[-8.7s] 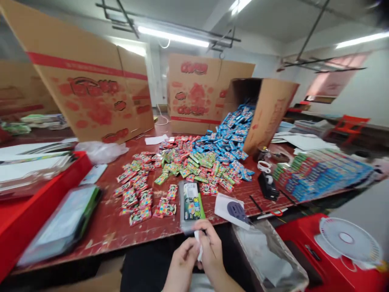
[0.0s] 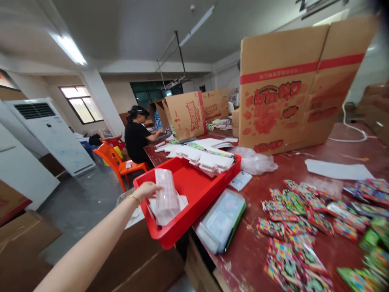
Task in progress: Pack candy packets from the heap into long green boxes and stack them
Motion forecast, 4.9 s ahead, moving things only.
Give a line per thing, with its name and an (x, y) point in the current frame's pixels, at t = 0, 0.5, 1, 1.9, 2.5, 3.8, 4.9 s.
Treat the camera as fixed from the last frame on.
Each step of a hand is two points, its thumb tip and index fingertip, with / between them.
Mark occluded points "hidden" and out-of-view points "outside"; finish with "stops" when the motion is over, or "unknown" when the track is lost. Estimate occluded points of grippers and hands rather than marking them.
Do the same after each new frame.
sheet of oval stickers: (165, 193) (211, 251) (265, 271) outside outside hidden hidden
left hand: (163, 183)/(160, 188) (209, 289)/(204, 263) (252, 290)/(250, 259) outside outside unknown

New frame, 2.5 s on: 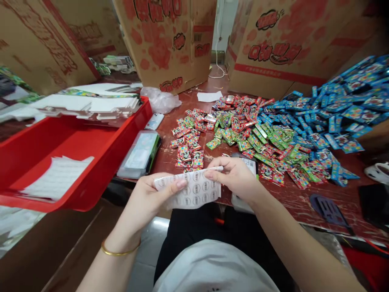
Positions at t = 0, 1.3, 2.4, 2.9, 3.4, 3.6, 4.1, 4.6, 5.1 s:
sheet of oval stickers: (190, 189) (243, 209) (325, 224) (315, 208) (314, 205) (326, 205) (322, 203) stops
dark purple plastic stand: (329, 211) (329, 211) (342, 202) (371, 209) (321, 210) (326, 211) (318, 213) stops
green and black candy bag: (247, 170) (247, 170) (247, 170) (247, 170) (247, 170) (247, 170) (248, 179) (253, 181) (247, 204)
left hand: (186, 184)/(185, 183) (229, 190)/(221, 190) (316, 202)/(301, 204) (302, 188)/(299, 191) (306, 188)/(303, 187) (311, 190)/(313, 181) (246, 195)/(243, 182) (243, 198)/(238, 182) (248, 201)/(247, 206)
right hand: (204, 175)/(206, 177) (263, 189)/(259, 188) (355, 217)/(346, 212) outside/(386, 226) (338, 230)/(322, 225) (340, 227)/(336, 221) (268, 182)/(268, 178) (265, 174)/(266, 181) (262, 193)/(273, 176)

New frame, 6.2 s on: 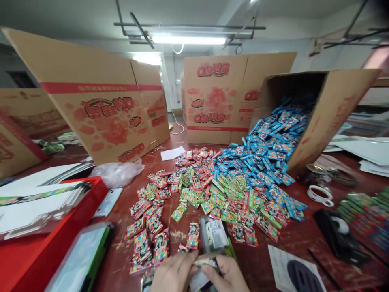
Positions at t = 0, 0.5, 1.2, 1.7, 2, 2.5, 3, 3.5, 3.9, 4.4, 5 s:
green and black candy bag: (198, 273) (208, 263) (196, 244) (187, 241) (188, 239) (178, 264) (184, 265) (189, 266) (195, 269) (197, 274) (183, 260)
green candy packet: hidden hidden hidden hidden hidden hidden hidden (213, 206) (217, 244) hidden hidden
left hand: (194, 271)/(198, 256) (174, 276)/(166, 272) (200, 219)/(199, 220) (191, 216)/(190, 214) (186, 222)/(183, 219) (168, 250)/(167, 228) unknown
right hand: (207, 269)/(199, 272) (230, 249)/(231, 261) (203, 242)/(208, 245) (196, 259)/(205, 261) (203, 247)/(203, 227) (185, 260)/(178, 245) (175, 177)/(178, 177) (215, 215)/(223, 208) (216, 238)/(209, 235) (201, 263)/(208, 255) (249, 228)/(249, 213)

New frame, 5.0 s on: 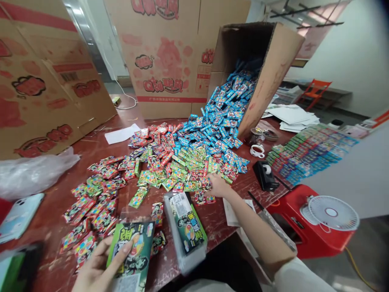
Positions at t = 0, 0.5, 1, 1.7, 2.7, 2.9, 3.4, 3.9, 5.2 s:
green and black candy bag: (129, 257) (150, 258) (163, 261) (163, 264) (119, 281) outside outside outside outside
red candy packet: (208, 185) (216, 189) (176, 199) (181, 204) hidden hidden hidden hidden hidden
left hand: (129, 245)/(126, 237) (153, 236)/(151, 232) (161, 232)/(167, 224) (160, 231)/(170, 224) (114, 241)/(130, 230) (78, 261)/(100, 248) outside outside outside/(77, 286)
right hand: (207, 192)/(206, 180) (209, 189)/(203, 174) (174, 199)/(175, 189) (176, 204)/(173, 193) (125, 240)/(130, 232) (105, 218)/(104, 227) (71, 255)/(57, 252) (90, 226)/(86, 223) (116, 202)/(113, 200)

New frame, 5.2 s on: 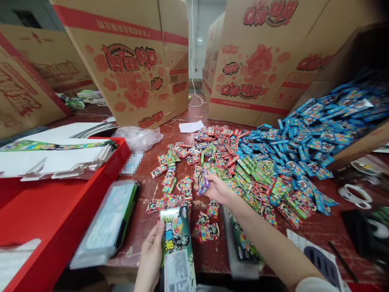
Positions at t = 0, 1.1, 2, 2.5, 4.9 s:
green and black candy bag: (178, 249) (214, 273) (226, 271) (222, 278) (175, 221)
purple candy packet: (202, 182) (215, 210) (226, 225) (227, 221) hidden
left hand: (165, 222)/(167, 220) (203, 238)/(206, 234) (217, 251)/(225, 251) (214, 245)/(221, 238) (151, 224)/(157, 220)
right hand: (202, 177)/(197, 174) (215, 208)/(211, 200) (226, 235)/(222, 231) (222, 222)/(219, 221) unknown

